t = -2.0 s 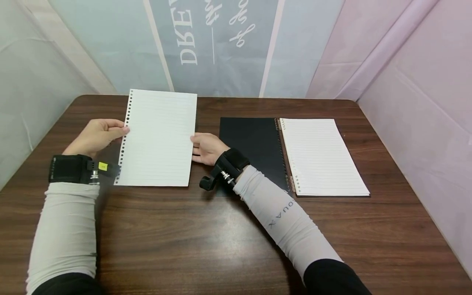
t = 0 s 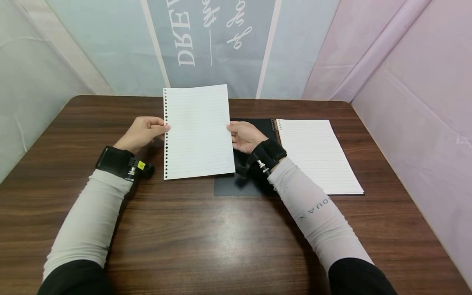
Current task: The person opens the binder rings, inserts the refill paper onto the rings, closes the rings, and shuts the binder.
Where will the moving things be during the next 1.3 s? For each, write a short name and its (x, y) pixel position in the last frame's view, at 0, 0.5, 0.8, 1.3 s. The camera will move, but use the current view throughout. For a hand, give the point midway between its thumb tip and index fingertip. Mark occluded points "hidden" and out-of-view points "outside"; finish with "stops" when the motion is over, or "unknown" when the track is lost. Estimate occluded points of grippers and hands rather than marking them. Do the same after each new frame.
white punched refill paper: (198, 131) (207, 131) (212, 130) (228, 132)
left hand: (170, 127) (179, 126) (185, 126) (199, 128)
right hand: (226, 123) (235, 123) (241, 122) (259, 125)

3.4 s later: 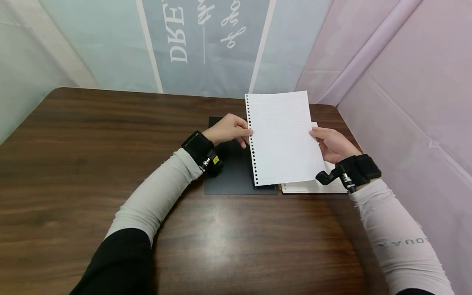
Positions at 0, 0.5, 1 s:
white punched refill paper: (282, 138) (298, 139) (305, 141)
left hand: (255, 136) (270, 139) (277, 140)
right hand: (312, 129) (326, 129) (334, 130)

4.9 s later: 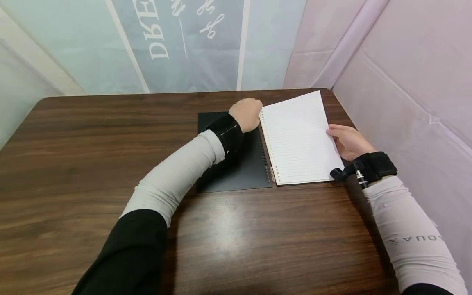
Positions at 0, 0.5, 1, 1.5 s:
left hand: (261, 115) (271, 113) stops

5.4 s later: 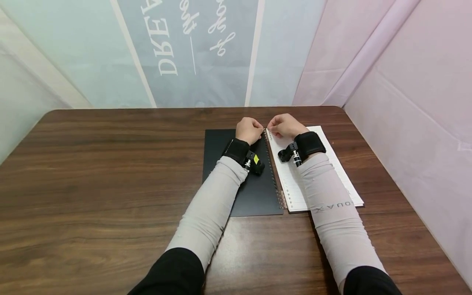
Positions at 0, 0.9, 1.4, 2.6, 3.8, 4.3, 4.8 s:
left hand: (266, 128) (267, 128) (268, 127) (268, 138) (268, 137) (267, 140) (269, 149)
right hand: (274, 129) (272, 128) (272, 128) (277, 137) (274, 136) (276, 141) (290, 144)

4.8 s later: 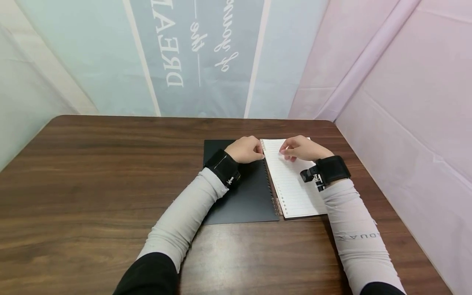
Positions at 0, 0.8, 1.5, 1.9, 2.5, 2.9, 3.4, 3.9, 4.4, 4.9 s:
left hand: (267, 157) (273, 190) (273, 200) (273, 198) (274, 197) (275, 198) (276, 196) (276, 197) (275, 196) (275, 208)
right hand: (286, 153) (297, 176) (293, 197) (289, 200) (289, 199) (288, 199) (287, 199) (286, 199) (287, 199) (296, 212)

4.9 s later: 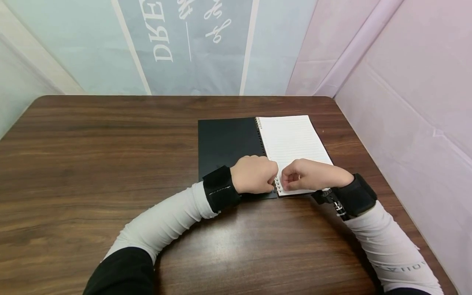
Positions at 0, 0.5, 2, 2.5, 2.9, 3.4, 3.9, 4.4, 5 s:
left hand: (271, 186) (274, 189) (220, 182) (210, 189) (208, 187) (207, 190) (209, 191) (215, 190) (205, 191)
right hand: (292, 189) (289, 193) (311, 146) (322, 114) (314, 123) (310, 131) (308, 135) (307, 136) (308, 140)

